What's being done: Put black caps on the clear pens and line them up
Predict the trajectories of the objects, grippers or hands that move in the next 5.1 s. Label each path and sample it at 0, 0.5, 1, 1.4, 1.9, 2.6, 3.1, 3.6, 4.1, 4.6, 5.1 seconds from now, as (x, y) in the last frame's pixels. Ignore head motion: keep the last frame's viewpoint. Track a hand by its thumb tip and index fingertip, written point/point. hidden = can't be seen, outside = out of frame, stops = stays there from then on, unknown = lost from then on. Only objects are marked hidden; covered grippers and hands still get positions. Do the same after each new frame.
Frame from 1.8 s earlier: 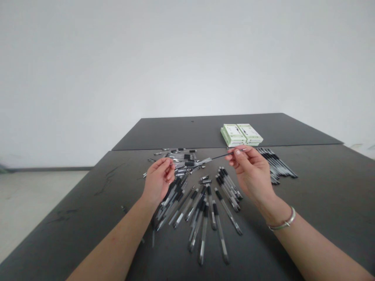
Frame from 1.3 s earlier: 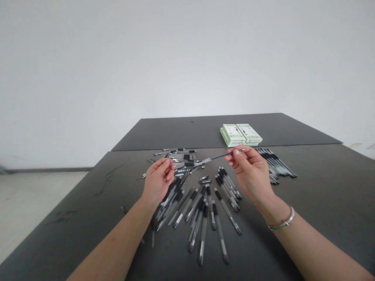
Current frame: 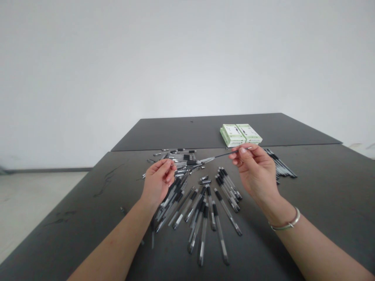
clear pen with black grip: (175, 166) (179, 165) (190, 172) (189, 171) (189, 176) (190, 178) (191, 178) (187, 178) (189, 179) (187, 175) (187, 174)
thin black ink refill: (227, 154) (231, 154) (244, 156) (245, 157) (245, 156) (241, 158) (240, 158) (232, 165) (215, 172) (207, 169) (193, 173)
left hand: (174, 162)/(174, 165) (177, 163)/(177, 165) (189, 170)/(186, 172) (188, 171)/(185, 174) (192, 178)/(193, 176) (194, 180)/(198, 180) (195, 179)/(198, 182) (193, 177)/(196, 181) (195, 179)/(198, 183) (192, 176)/(195, 178) (191, 175)/(193, 178)
right hand: (240, 150)/(243, 148) (239, 152)/(240, 150) (222, 166)/(218, 167) (224, 165)/(221, 167) (221, 166)/(219, 167) (223, 169)/(222, 172) (217, 170)/(215, 170) (216, 164)/(211, 163) (215, 166)/(204, 170) (221, 163)/(222, 162) (216, 165)/(214, 163)

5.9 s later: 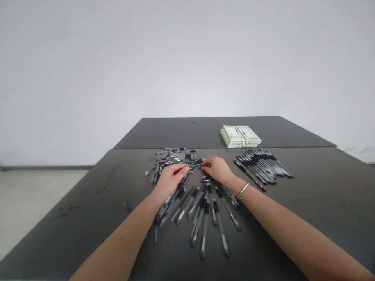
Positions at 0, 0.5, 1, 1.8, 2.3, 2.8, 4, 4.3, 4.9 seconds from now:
clear pen with black grip: (183, 170) (183, 170) (187, 171) (191, 174) (191, 174) (192, 174) (195, 174) stops
small silver pen tip: (203, 165) (206, 161) (221, 162) (217, 168) (219, 169) (219, 168) (216, 170) stops
left hand: (189, 168)/(191, 171) (191, 170)/(192, 173) (192, 173)/(194, 175) (195, 175)/(196, 176) stops
right hand: (205, 167)/(203, 167) (206, 163)/(205, 164) (219, 164)/(217, 161) (216, 170)/(214, 166) (218, 170)/(215, 167) (218, 170)/(215, 167) (218, 169)/(214, 173) (215, 172)/(214, 171) (216, 172)/(214, 170)

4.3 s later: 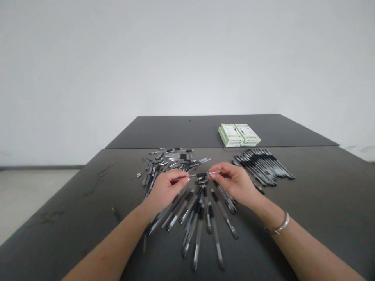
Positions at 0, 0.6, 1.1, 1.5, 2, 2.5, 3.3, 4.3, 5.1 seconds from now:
clear and black pen cap: hidden hidden hidden hidden hidden (202, 183) (202, 183) (218, 166) (217, 169)
left hand: (188, 179)/(191, 179) (188, 178)/(192, 178) (188, 179)/(192, 179) (187, 178)/(191, 178) (188, 177)/(192, 177) (186, 175)/(191, 179) stops
right hand: (210, 175)/(209, 174) (211, 175)/(209, 173) (211, 174)/(212, 185) (210, 176)/(209, 178) (211, 175)/(210, 180) (209, 176)/(210, 182) (206, 183)/(202, 183) (219, 167)/(214, 165) (217, 169)/(212, 167)

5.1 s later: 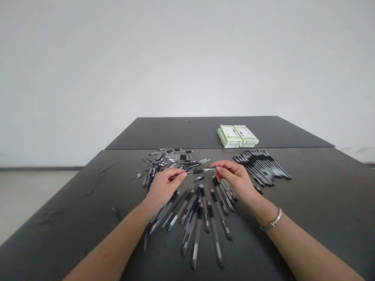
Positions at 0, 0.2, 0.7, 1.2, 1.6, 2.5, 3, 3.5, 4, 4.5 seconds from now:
clear pen with black grip: (187, 173) (187, 174) (188, 175) (188, 176) (192, 176) (243, 172) hidden hidden hidden (248, 173)
clear and black pen cap: (216, 169) (215, 169) (211, 172) (209, 173) (213, 170) hidden hidden hidden hidden hidden
left hand: (185, 174)/(187, 175) (186, 175)/(188, 176) (186, 175)/(189, 177) (186, 176)/(189, 179) (189, 178)/(194, 178) (186, 180)/(192, 176) (184, 179)/(190, 175) stops
right hand: (216, 169)/(212, 167) (214, 169)/(210, 168) (211, 172)/(209, 170) (209, 173)/(207, 171) (211, 172)/(207, 169) (233, 165)/(238, 170) (238, 167)/(242, 169) (243, 166)/(245, 166) (241, 165)/(243, 164) (219, 173)/(224, 177)

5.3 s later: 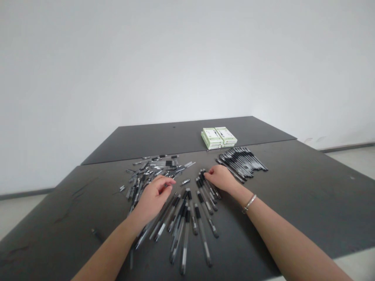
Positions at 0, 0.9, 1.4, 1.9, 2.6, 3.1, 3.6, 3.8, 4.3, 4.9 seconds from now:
clear pen with black grip: (212, 183) (172, 181) (156, 173) (156, 173) (156, 173) (155, 171) (157, 174) (159, 173) (164, 177) (165, 178)
thin black ink refill: hidden hidden hidden hidden (159, 215) (163, 204) (196, 164) (204, 164) (206, 161) (207, 163)
left hand: (171, 186)/(176, 184) (171, 182)/(176, 183) (158, 173)/(161, 176) (157, 174)/(160, 176) (158, 174)/(161, 176) (157, 173)/(159, 175) (157, 173)/(160, 175) (159, 174)/(162, 176) (163, 176)/(165, 179) (163, 177)/(165, 181)
right hand: (206, 173)/(210, 181) (191, 173)/(189, 175) (185, 184)/(182, 185) (170, 198)/(167, 202) (172, 198)/(171, 203) (180, 192)/(177, 196) (204, 168)/(201, 165) (212, 163)/(211, 161) (218, 157)/(216, 158) (218, 157)/(217, 158)

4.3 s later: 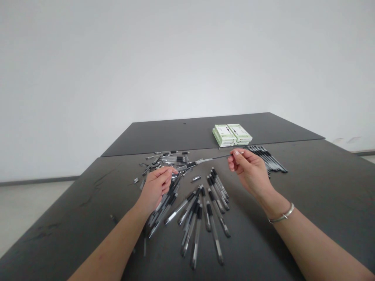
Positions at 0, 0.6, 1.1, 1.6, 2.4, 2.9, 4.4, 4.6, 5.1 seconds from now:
clear pen with black grip: (176, 171) (177, 172) (177, 172) (178, 173) (181, 175) (184, 177) (170, 166) stops
thin black ink refill: (220, 157) (221, 158) (221, 159) (222, 158) (202, 170) (190, 175) hidden hidden hidden
left hand: (175, 170)/(177, 173) (176, 171)/(177, 175) (176, 171)/(177, 175) (176, 171)/(177, 175) (180, 173)/(182, 177) (183, 176)/(185, 180) (173, 167)/(174, 170) stops
right hand: (234, 153)/(232, 154) (234, 153)/(233, 154) (232, 154)/(230, 156) (234, 154)/(232, 155) (216, 167)/(212, 165) (210, 172)/(210, 173) (190, 162)/(190, 163) (189, 162)/(189, 164) (198, 166)/(197, 166)

